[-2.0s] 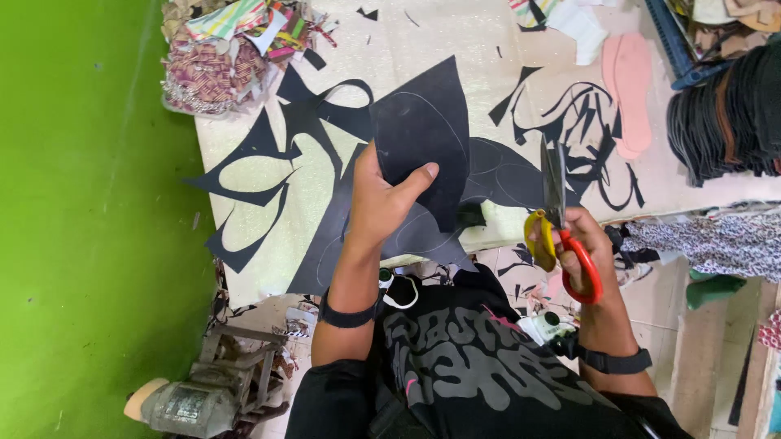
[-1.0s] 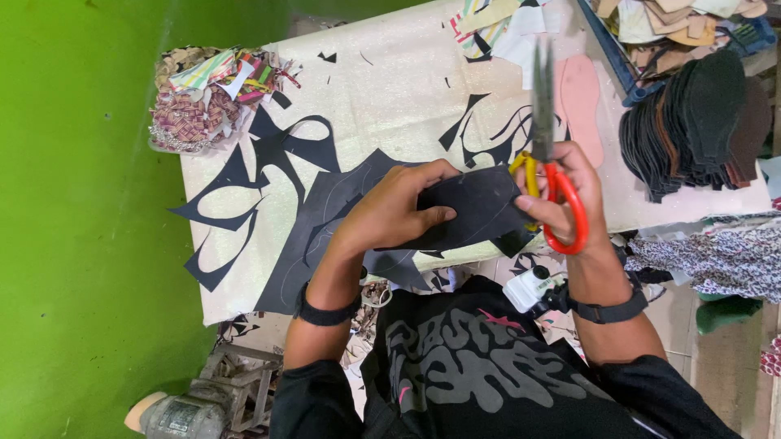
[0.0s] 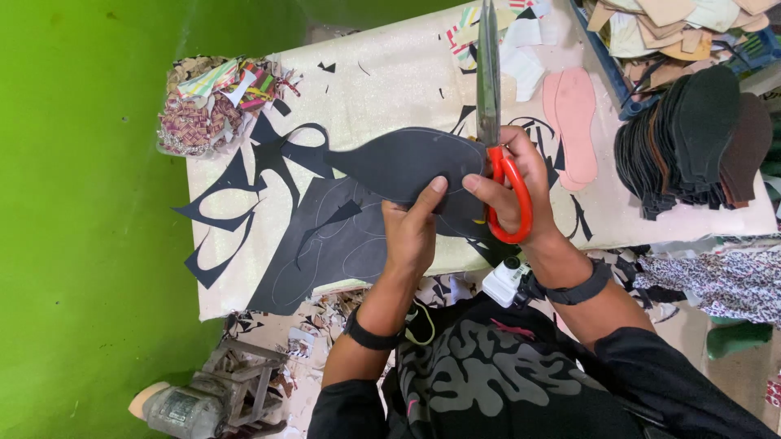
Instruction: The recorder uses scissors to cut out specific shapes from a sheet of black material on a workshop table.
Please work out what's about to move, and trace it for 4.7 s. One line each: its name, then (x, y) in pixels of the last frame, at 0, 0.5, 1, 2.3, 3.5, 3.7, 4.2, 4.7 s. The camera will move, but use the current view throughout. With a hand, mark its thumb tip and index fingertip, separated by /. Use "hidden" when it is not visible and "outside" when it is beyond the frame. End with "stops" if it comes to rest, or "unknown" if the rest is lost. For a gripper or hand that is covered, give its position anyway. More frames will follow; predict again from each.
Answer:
scissors with red and yellow handles: (491, 140) (483, 189) (496, 182) (460, 211) (457, 209) (459, 210) (460, 207) (460, 200)
black teardrop-shaped piece of material: (412, 166) (349, 147) (356, 134) (357, 161) (381, 186) stops
left hand: (439, 183)/(434, 164) (386, 149)/(382, 146) (384, 151)/(389, 167) (397, 168)/(380, 160) (425, 182)/(420, 180) (432, 185)/(430, 194) (433, 187)/(434, 194) (432, 188)/(430, 187)
right hand: (471, 178)/(485, 145) (529, 203)/(480, 231) (506, 209)/(489, 221) (467, 258)/(445, 207) (469, 264)/(450, 219) (461, 269)/(443, 215) (479, 268)/(441, 201) (471, 263)/(447, 205)

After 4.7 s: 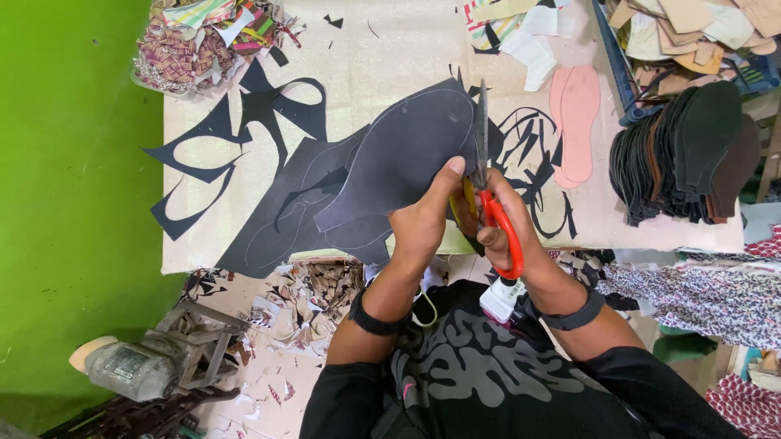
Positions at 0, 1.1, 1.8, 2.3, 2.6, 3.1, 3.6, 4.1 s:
black teardrop-shaped piece of material: (403, 152) (396, 146) (394, 145) (389, 146) (394, 147) (388, 147) (380, 146) (379, 143)
left hand: (455, 163)/(452, 163) (440, 142)/(449, 157) (436, 145)/(441, 150) (434, 147)/(432, 139) (441, 149)/(441, 148) (436, 148)/(430, 139) (428, 146)/(426, 148) (431, 149)/(425, 148)
right hand: (488, 246)/(462, 186) (507, 235)/(454, 178) (501, 235)/(448, 186) (489, 229)/(451, 181) (495, 227)/(451, 176) (491, 225)/(457, 187) (486, 225)/(461, 193) (493, 220)/(465, 195)

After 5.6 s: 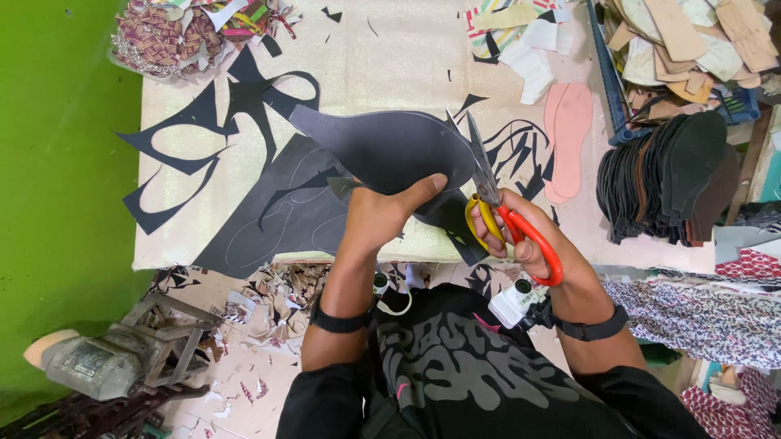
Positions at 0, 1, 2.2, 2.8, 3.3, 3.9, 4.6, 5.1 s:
scissors with red and yellow handles: (492, 199) (482, 204) (480, 206) (456, 197) (454, 205) (459, 203) (462, 198) (465, 199)
black teardrop-shaped piece of material: (393, 149) (384, 155) (391, 160) (394, 141) (393, 131) (394, 127) (401, 126) (402, 130)
left hand: (439, 180)/(432, 165) (426, 196)/(417, 180) (428, 206)/(421, 188) (433, 174)/(413, 160) (429, 164)/(414, 159) (434, 167)/(421, 160) stops
right hand: (532, 252)/(477, 212) (517, 258)/(473, 223) (507, 259)/(471, 223) (443, 237)/(450, 215) (471, 261)/(432, 204) (482, 258)/(438, 196) (491, 256)/(437, 205) (483, 250)/(450, 211)

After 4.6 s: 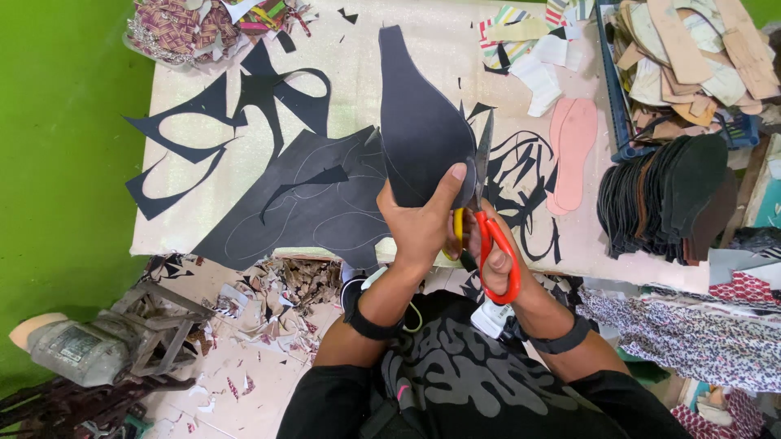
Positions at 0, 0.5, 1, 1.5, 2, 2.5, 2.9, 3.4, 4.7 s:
scissors with red and yellow handles: (476, 204) (478, 205) (478, 201) (477, 196) (481, 191) (482, 186) (483, 184) (484, 181) (510, 159)
black teardrop-shaped piece of material: (423, 127) (424, 131) (425, 130) (425, 131) (429, 133) (430, 133) (432, 135) (438, 132) (432, 144)
left hand: (457, 169)/(443, 163) (457, 173)/(442, 163) (454, 173)/(441, 166) (451, 173)/(441, 166) (455, 174)/(446, 169) (454, 178)/(445, 168) (454, 180)/(445, 170) (456, 180)/(449, 169) (449, 186)/(440, 174)
right hand: (504, 263)/(449, 209) (496, 256)/(461, 216) (494, 253)/(458, 216) (496, 244)/(464, 215) (500, 238)/(462, 209) (499, 226)/(466, 204) (500, 224)/(467, 207) (504, 228)/(472, 204) (510, 188)/(496, 182)

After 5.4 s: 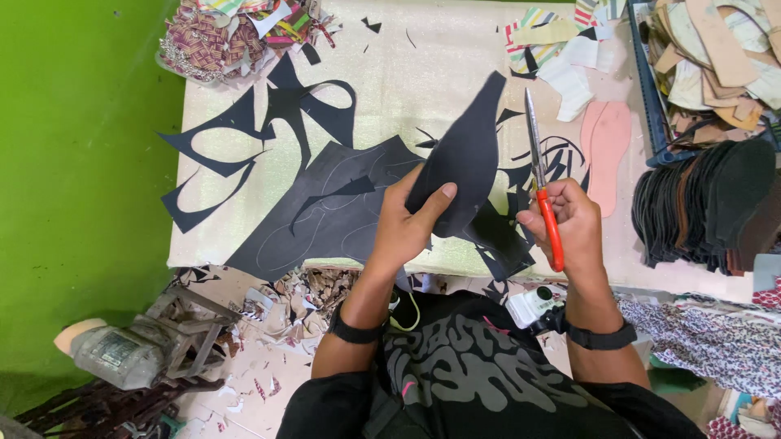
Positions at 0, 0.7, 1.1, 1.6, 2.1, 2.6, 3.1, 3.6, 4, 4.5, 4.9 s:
scissors with red and yellow handles: (541, 185) (524, 208) (485, 227) (447, 212) (413, 228) (409, 247) (396, 217) (387, 214) (391, 219) (388, 215) (385, 214)
black teardrop-shaped piece of material: (461, 161) (372, 162) (359, 140) (346, 114) (352, 92) (360, 84) (386, 110) (380, 115) (380, 119) (383, 121) (387, 114)
left hand: (452, 188)/(455, 174) (360, 176)/(362, 141) (341, 154)/(342, 143) (307, 131)/(320, 111) (331, 133)/(335, 102) (337, 128)/(333, 106) (357, 145)/(359, 119) (357, 149)/(352, 131) (357, 150)/(348, 126) (361, 153)/(355, 131) (359, 153)/(355, 132)
right hand: (518, 215)/(538, 198) (512, 232)/(539, 225) (473, 248)/(489, 225) (448, 247)/(446, 215) (416, 261)/(417, 232) (418, 280)/(411, 248) (402, 251)/(396, 234) (395, 247)/(382, 233) (394, 256)/(397, 252) (398, 258)/(395, 248) (397, 258)/(386, 240)

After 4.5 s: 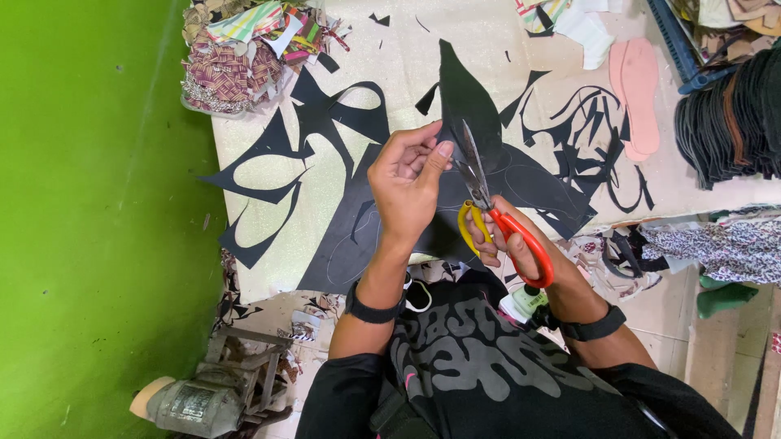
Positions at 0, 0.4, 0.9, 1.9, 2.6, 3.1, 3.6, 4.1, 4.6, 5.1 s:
scissors with red and yellow handles: (483, 202) (484, 202) (482, 200) (488, 191) (479, 181) (473, 176) (475, 169) (473, 176) stops
black teardrop-shaped piece of material: (469, 110) (475, 102) (477, 104) (484, 84) (477, 78) (480, 77) (482, 73) (467, 73) (482, 69) (483, 78)
left hand: (449, 146)/(438, 126) (450, 147)/(441, 126) (451, 152)/(443, 129) (460, 148)/(449, 123) (457, 145)/(446, 122) (450, 137)/(448, 132) (453, 135)/(452, 133) (444, 120)/(434, 125) stops
right hand: (515, 242)/(490, 233) (520, 242)/(481, 227) (512, 241)/(477, 228) (513, 225)/(473, 211) (499, 214)/(459, 191) (489, 214)/(461, 191) (496, 213)/(464, 190) (467, 209)/(467, 188) (485, 215)/(470, 191) (485, 214)/(467, 196)

